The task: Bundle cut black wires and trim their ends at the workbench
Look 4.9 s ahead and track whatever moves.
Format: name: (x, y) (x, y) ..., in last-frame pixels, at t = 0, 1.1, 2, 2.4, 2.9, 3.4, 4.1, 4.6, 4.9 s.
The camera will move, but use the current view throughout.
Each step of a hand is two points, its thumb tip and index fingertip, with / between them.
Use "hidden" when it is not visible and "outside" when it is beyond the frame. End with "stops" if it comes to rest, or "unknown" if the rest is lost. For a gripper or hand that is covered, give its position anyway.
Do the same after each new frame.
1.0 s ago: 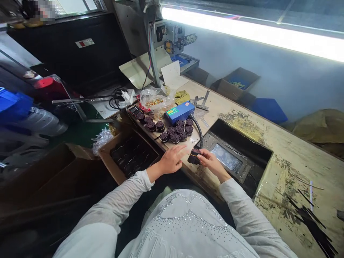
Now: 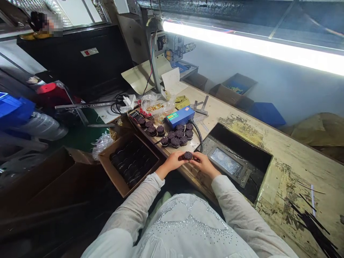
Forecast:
bundle of short black wires: (188, 156) (173, 156) (186, 157) (186, 156) (184, 157) (186, 157) (185, 157) (189, 163) (188, 164)
left hand: (189, 162)/(189, 157) (173, 157)/(174, 150) (188, 162)/(187, 156) (188, 162)/(187, 157) (187, 162)/(187, 155) (188, 163)/(186, 158) (193, 158)/(189, 154) (196, 168)/(199, 161) (198, 169)/(200, 165)
right hand: (189, 161)/(187, 156) (193, 149)/(190, 147) (189, 161)/(187, 156) (188, 161)/(186, 156) (187, 161)/(186, 156) (188, 162)/(186, 156) (188, 166)/(190, 157) (190, 169)/(184, 169) (186, 174)/(185, 176)

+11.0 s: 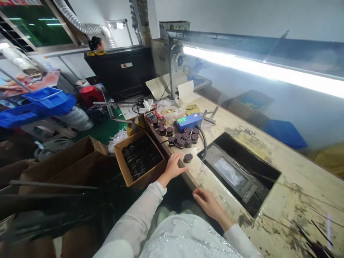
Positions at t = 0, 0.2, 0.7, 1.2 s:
left hand: (189, 169)/(184, 155) (194, 165)/(191, 154) (195, 161)/(193, 157) (196, 164)/(192, 151)
right hand: (194, 194)/(193, 198) (199, 194)/(198, 198) (208, 170)/(207, 173) (211, 136)/(213, 136)

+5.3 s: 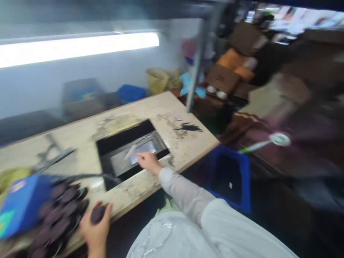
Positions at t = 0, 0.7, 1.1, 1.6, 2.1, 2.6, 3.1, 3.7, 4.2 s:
bundle of short black wires: hidden (105, 218) (106, 218) (105, 218) (93, 225) (92, 242) (96, 234) (101, 221) (93, 223)
thin flat scraper strip: (131, 152) (79, 173) (63, 179) stops
right hand: (139, 158)/(137, 155) (86, 170)/(88, 166) (92, 179)/(92, 175) (108, 182)/(111, 179) (103, 227)/(99, 215) (98, 245)/(100, 244) (107, 230)/(105, 227) (113, 210)/(117, 205) (107, 207)/(111, 200)

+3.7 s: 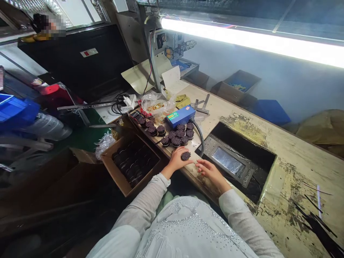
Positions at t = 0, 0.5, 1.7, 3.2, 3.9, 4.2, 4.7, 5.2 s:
bundle of short black wires: (185, 156) (186, 154) (220, 153) (223, 153) (259, 165) (218, 163) (189, 160) (188, 160)
left hand: (194, 162)/(190, 152) (195, 155)/(194, 152) (191, 155)/(191, 152) (190, 156)/(192, 153) (193, 156)/(194, 152) (212, 174)/(212, 153) (197, 167)/(197, 158) (195, 166)/(194, 159)
right hand: (199, 165)/(197, 163) (200, 160)/(200, 157) (222, 150)/(223, 153) (221, 151)/(223, 151) (264, 160)/(268, 167) (222, 157)/(221, 164) (200, 161)/(197, 164) (200, 164)/(200, 166)

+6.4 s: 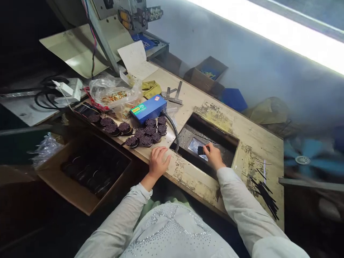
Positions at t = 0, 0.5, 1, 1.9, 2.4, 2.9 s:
bundle of short black wires: (202, 150) (206, 149) (206, 149) (230, 154) (228, 152) (171, 160)
left hand: (169, 155)/(169, 150) (169, 155)/(169, 150) (168, 155)/(169, 150) (169, 154)/(170, 149) (171, 155)/(171, 150) (178, 160)/(178, 155)
right hand: (204, 147)/(205, 148) (204, 147)/(206, 146) (204, 147)/(206, 146) (235, 146)/(236, 150) (232, 147)/(233, 152) (182, 160)/(180, 158)

